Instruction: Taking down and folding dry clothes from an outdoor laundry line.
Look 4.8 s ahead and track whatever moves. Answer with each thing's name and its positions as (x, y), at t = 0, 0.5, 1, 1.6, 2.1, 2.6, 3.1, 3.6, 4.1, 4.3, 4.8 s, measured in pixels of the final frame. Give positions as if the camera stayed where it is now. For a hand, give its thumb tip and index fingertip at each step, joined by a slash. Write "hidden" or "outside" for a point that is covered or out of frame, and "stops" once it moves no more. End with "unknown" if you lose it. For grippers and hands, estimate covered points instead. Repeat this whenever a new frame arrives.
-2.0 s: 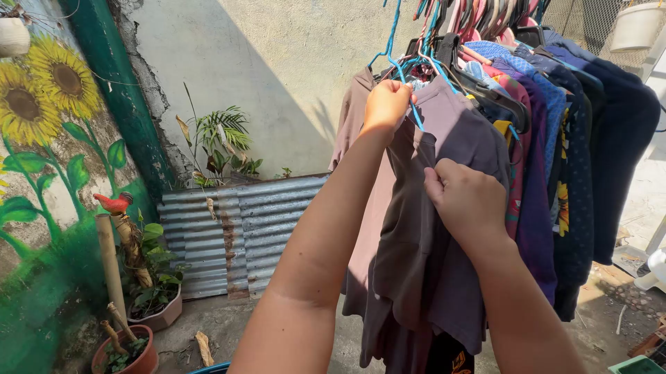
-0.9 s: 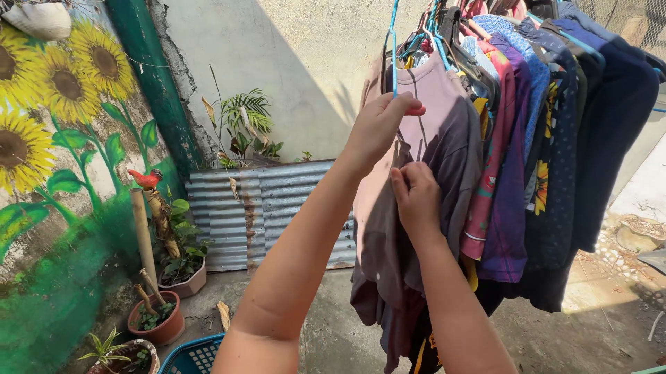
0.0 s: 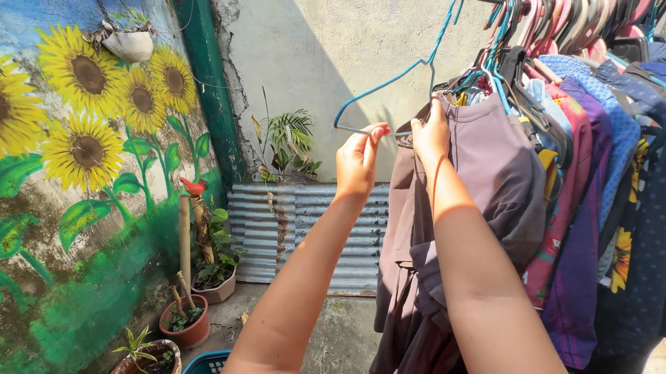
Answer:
brown printed T-shirt: (404, 223) (399, 243) (357, 314) (268, 353) (244, 336) outside outside outside outside outside (163, 367)
blue wire hanger: (401, 102) (404, 115) (472, 119) (472, 119) hidden hidden hidden hidden hidden hidden hidden
left hand: (379, 130)/(384, 126) (393, 142)/(397, 137) (338, 301)/(336, 269) (232, 321)/(230, 294) (207, 296)/(217, 290) (197, 334)/(213, 316) outside/(181, 373) outside outside/(136, 366) outside/(130, 367) (101, 339)/(108, 328)
right hand: (414, 120)/(436, 94) (390, 183)/(390, 186) (332, 215)/(328, 203) (314, 272)/(305, 271) (276, 267)/(277, 249) (203, 319)/(199, 311) (140, 346)/(136, 346) (145, 330)/(140, 335) (176, 321)/(179, 312) (181, 318)/(176, 302) (223, 258)/(224, 254)

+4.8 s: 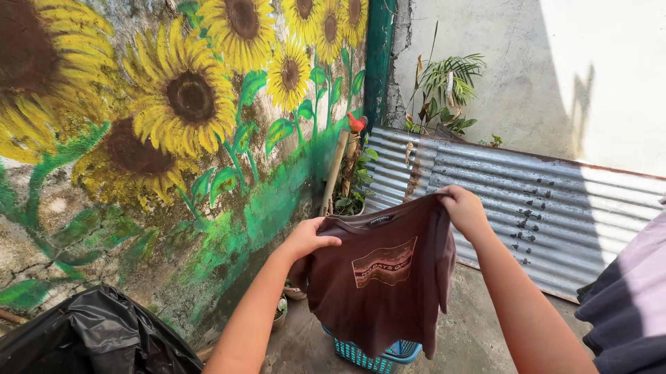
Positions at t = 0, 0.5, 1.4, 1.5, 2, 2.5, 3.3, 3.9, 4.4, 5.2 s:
brown printed T-shirt: (379, 275) (376, 269) (385, 244) (383, 241) (394, 253) (393, 278) (382, 256) (380, 265) (392, 274) (403, 270)
left hand: (335, 235)/(335, 227) (308, 207)/(313, 201) (321, 197)/(327, 176) (328, 193)/(333, 179) (345, 171)/(353, 165) (403, 185)/(411, 177) (392, 177)/(386, 174) (381, 185)/(373, 186) (397, 212)/(387, 206) (365, 252)/(365, 233)
right hand: (442, 196)/(439, 193) (460, 223)/(449, 203) (478, 201)/(459, 184) (477, 195)/(461, 178) (485, 172)/(477, 174) (425, 170)/(417, 183) (407, 193)/(410, 185) (418, 227)/(422, 206) (396, 216)/(393, 212) (412, 205)/(407, 206)

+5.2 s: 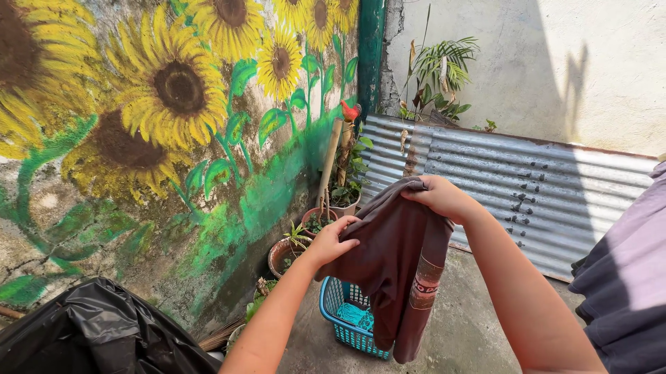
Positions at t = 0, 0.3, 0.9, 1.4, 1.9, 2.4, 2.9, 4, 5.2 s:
brown printed T-shirt: (395, 260) (401, 257) (399, 266) (384, 272) (400, 274) (389, 280) (376, 285) (370, 292) (324, 275)
left hand: (358, 242)/(357, 224) (355, 266)/(360, 258) (312, 212)/(313, 202) (376, 226)/(386, 222) (371, 287)/(385, 279) (371, 265)/(383, 272) (342, 226)/(363, 227) (349, 233)/(359, 245) (331, 282)/(357, 262)
right hand: (403, 195)/(399, 196) (409, 195)/(403, 195) (408, 207)/(396, 208) (388, 188)/(372, 191) (413, 171)/(405, 178) (408, 186)/(416, 169) (416, 223)/(395, 249) (397, 243)/(384, 248) (338, 310)/(329, 300)

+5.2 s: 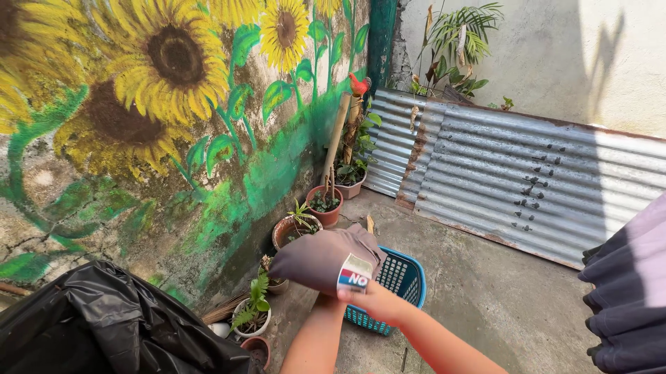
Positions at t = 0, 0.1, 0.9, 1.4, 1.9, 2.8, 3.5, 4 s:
brown printed T-shirt: (328, 258) (324, 268) (358, 235) (365, 231) (373, 228) (388, 230) (397, 247) (391, 265)
left hand: (335, 265)/(362, 245) (343, 272)/(358, 242) (338, 236)/(351, 219) (306, 247)/(339, 220) (329, 233)/(349, 223) (346, 228)/(357, 218) (328, 239)/(330, 239) (332, 258)/(346, 265)
right hand: (341, 292)/(332, 283) (337, 319)/(332, 311) (417, 209)/(394, 208) (423, 219)/(402, 214) (436, 225)/(417, 217) (412, 241)/(403, 235) (427, 249)/(420, 244) (417, 258)/(410, 256)

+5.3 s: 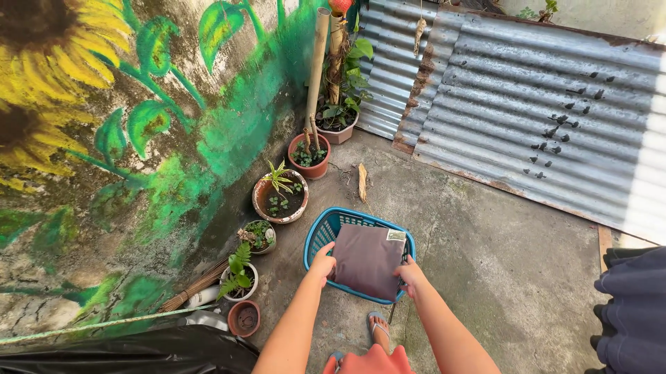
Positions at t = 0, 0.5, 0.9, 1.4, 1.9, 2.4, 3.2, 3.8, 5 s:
left hand: (334, 264)/(335, 243) (342, 251)/(336, 239) (378, 217)/(381, 192) (429, 229)/(448, 182) (513, 269)/(574, 217) outside unknown
right hand: (392, 269)/(396, 254) (404, 260)/(413, 246) (405, 227)/(403, 203) (433, 232)/(447, 190) (535, 277)/(576, 233) outside unknown

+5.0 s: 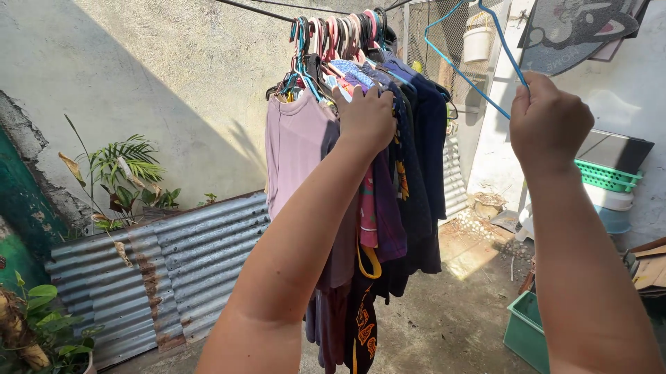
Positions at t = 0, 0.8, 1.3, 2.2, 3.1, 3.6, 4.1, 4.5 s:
blue wire hanger: (477, 57) (415, 53) (417, 75) (423, 114) stops
mauve shirt: (304, 156) (304, 156) (304, 156) (311, 200) (309, 193) (302, 202) (295, 217) (302, 231)
left hand: (388, 118)/(384, 100) (389, 104)/(377, 91) (386, 107)/(375, 93) (297, 124)/(294, 101) (286, 133)/(279, 117) (308, 94)/(304, 91) (331, 144)/(311, 125) (309, 148)/(300, 131)
right hand: (525, 92)/(525, 82) (439, 60)/(441, 59) (448, 88)/(448, 83) (324, 93)/(327, 94) (331, 117)/(333, 110) (316, 106)/(328, 112) (320, 117)/(308, 111) (310, 159)/(295, 128)

